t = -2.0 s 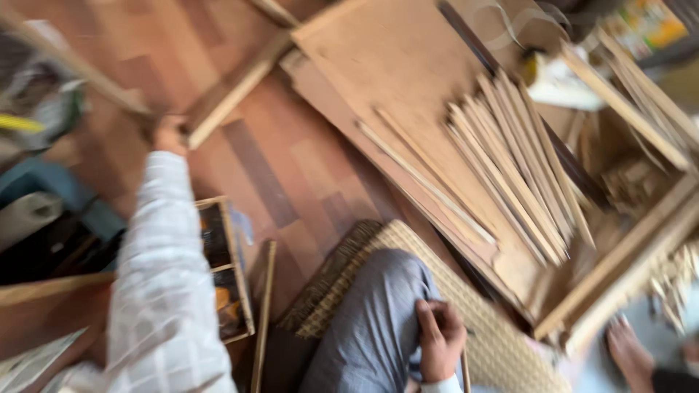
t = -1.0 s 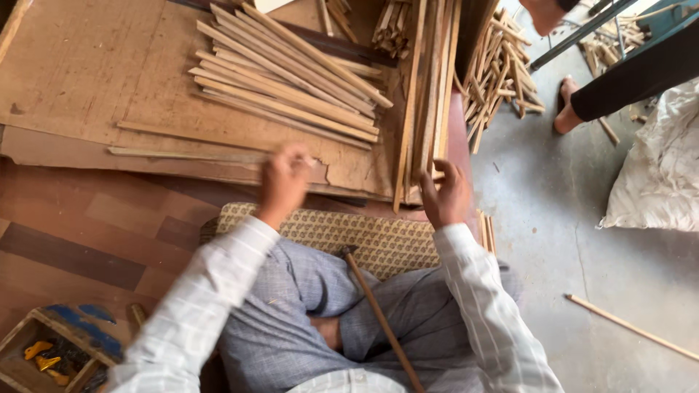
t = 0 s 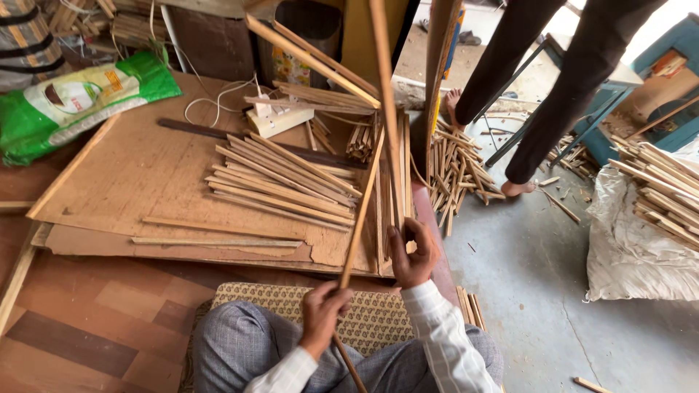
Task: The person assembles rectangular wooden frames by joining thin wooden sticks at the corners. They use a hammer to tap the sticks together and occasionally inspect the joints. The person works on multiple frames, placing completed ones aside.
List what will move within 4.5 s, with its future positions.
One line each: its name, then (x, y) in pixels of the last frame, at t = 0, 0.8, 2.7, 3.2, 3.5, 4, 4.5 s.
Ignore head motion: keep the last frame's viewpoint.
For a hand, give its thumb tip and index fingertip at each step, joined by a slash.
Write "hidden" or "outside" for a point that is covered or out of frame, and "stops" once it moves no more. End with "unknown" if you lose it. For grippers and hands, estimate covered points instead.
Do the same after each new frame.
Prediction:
L-shaped wooden half frame: (364, 202) (136, 147) (110, 199) (15, 243) (26, 231) (52, 205) (133, 173)
L-shaped wooden half frame: (389, 115) (462, 251) (412, 143) (347, 185) (350, 208) stops
L-shaped wooden half frame: hidden hidden hidden hidden (400, 175) (395, 160) (472, 112)
left hand: (347, 291)/(348, 290) (10, 46)/(6, 12) outside outside unknown
right hand: (391, 225)/(401, 217) (453, 248)/(438, 251) (390, 236)/(384, 238) (351, 233)/(356, 241) (375, 218)/(387, 211) (397, 201)/(406, 196) (424, 224)/(415, 222)

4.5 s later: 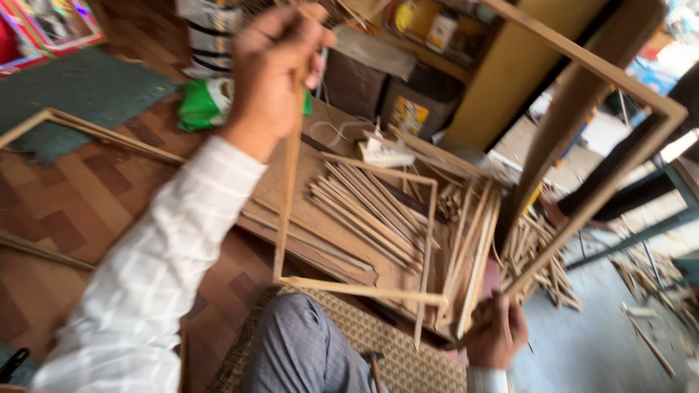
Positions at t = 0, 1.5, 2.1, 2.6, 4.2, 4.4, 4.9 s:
L-shaped wooden half frame: (291, 164) (277, 152) (301, 188) (366, 253) (248, 283) (397, 294) (385, 284)
L-shaped wooden half frame: (590, 207) (541, 242) (511, 226) (455, 288) (250, 212) (215, 213) (221, 200)
left hand: (311, 17)/(318, 11) (310, 23)/(308, 25) (374, 39)/(378, 51) (469, 45)/(465, 71) (557, 282)/(561, 269) (487, 269)/(493, 257) (419, 255)/(425, 244)
right hand: (504, 299)/(494, 294) (465, 330)/(461, 320) (495, 268)/(510, 260) (471, 33)/(474, 26) (442, 290)/(443, 286) (417, 285)/(419, 277) (390, 282)/(390, 272)

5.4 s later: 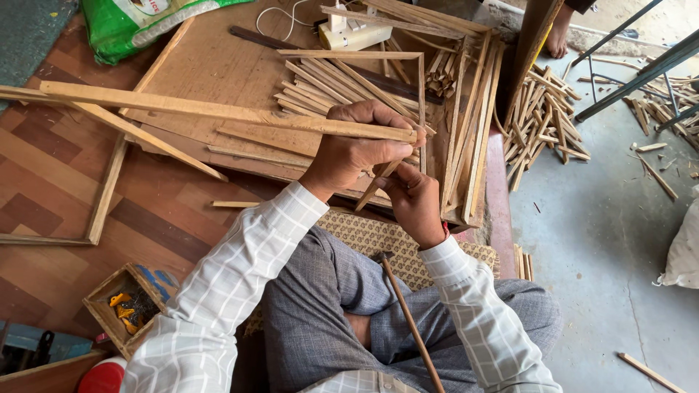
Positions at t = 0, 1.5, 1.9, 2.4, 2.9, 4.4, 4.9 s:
small wooden-handled hammer: (411, 320) (496, 201) (507, 152) (488, 161) (565, 152) (405, 323) (405, 323)
L-shaped wooden half frame: (377, 183) (373, 183) (369, 183) (369, 182) (371, 186) hidden (520, 182)
L-shaped wooden half frame: (151, 140) (137, 160) (131, 156) (128, 155) (131, 159) hidden (268, 180)
left hand: (404, 147)/(405, 134) (415, 138)/(405, 134) (416, 133)/(404, 128) stops
right hand: (377, 180)/(377, 170) (498, 262)/(487, 242) (576, 217)/(578, 189) (575, 226)/(573, 203) (575, 214)/(553, 191) (392, 277)/(402, 253) (386, 230)/(388, 207)

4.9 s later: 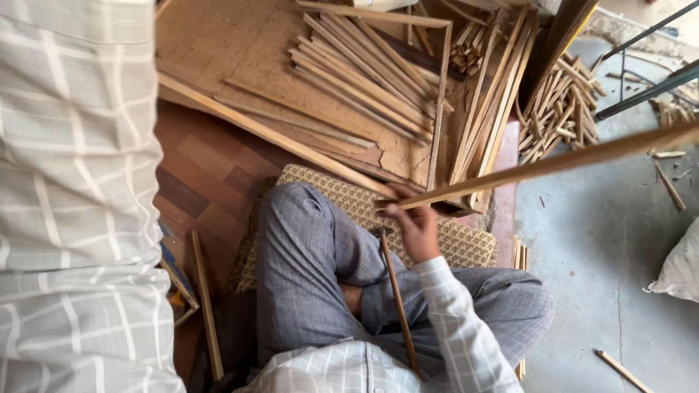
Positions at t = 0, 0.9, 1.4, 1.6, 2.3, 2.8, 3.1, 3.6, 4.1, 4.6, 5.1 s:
small wooden-handled hammer: (398, 300) (398, 300) (398, 300) (398, 300) (398, 300) (393, 281) (441, 267) (579, 143) (542, 152) (679, 145) (597, 144)
L-shaped wooden half frame: (535, 169) (166, 57) (164, 55) (167, 57) (181, 55) (167, 55) (162, 61) (147, 66) stops
L-shaped wooden half frame: (273, 136) (411, 158) (405, 156) (402, 158) (409, 158) (414, 154) (413, 152) (405, 153) stops
right hand: (389, 203)/(393, 181) (444, 120)/(460, 98) (425, 126)/(433, 122) (423, 130)/(431, 128) (419, 132)/(429, 131) (381, 288)/(395, 266) (435, 285)/(429, 278) (598, 235)/(602, 205) (606, 233)/(602, 221) (609, 219)/(613, 190) (587, 216)/(585, 191)

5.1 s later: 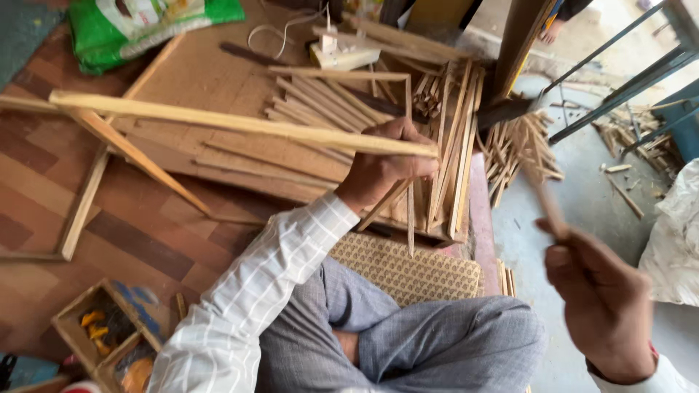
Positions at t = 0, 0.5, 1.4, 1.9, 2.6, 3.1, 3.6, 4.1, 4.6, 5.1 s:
small wooden-handled hammer: (543, 191) (424, 275) (384, 280) (397, 312) stops
L-shaped wooden half frame: (144, 162) (129, 167) (73, 174) (67, 162) (76, 180) stops
L-shaped wooden half frame: (411, 180) (411, 180) (411, 180) (411, 180) (418, 133) (619, 150) outside (600, 274) (458, 74) (494, 124)
L-shaped wooden half frame: (383, 203) (316, 224) (221, 111) outside hidden hidden hidden outside stops
L-shaped wooden half frame: hidden hidden hidden hidden (446, 130) (445, 146) (452, 117) (317, 65) (246, 121) (255, 132)
left hand: (430, 164)/(422, 160) (443, 111)/(451, 110) (229, 175)/(232, 168) (65, 214)/(54, 216) (328, 222)/(329, 212) (446, 226)/(434, 215) (430, 224)/(429, 224) (252, 47)/(235, 29) outside outside
right hand: (549, 249)/(543, 226) (438, 290)/(438, 284) (406, 300)/(407, 298) (407, 293)/(415, 278) (419, 199)/(430, 189) (542, 242)/(538, 238) (600, 241)/(579, 233) (596, 226)/(561, 228) (556, 205)/(527, 205) (539, 217)/(512, 214)

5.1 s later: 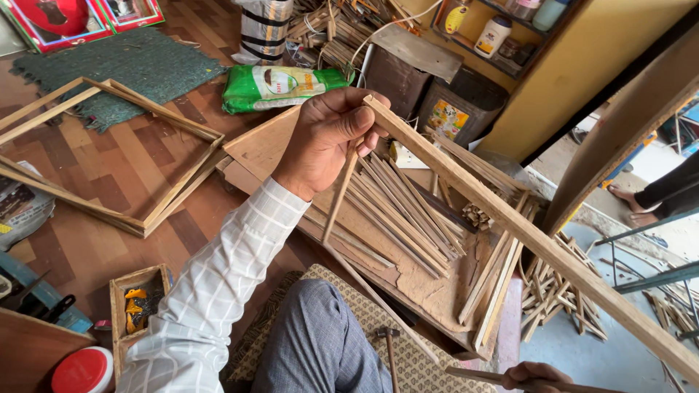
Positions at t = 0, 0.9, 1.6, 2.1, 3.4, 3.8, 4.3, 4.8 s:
small wooden-handled hammer: (391, 358) (391, 358) (391, 358) (391, 358) (391, 358) (391, 358) (391, 358) (418, 391)
L-shaped wooden half frame: (530, 235) (509, 253) (377, 175) (294, 178) (272, 184) (260, 181) (269, 176) (256, 192)
L-shaped wooden half frame: (341, 194) (398, 269) (525, 312) (454, 271) (410, 279) stops
left hand: (362, 112)/(379, 103) (632, 97)/(620, 118) unknown

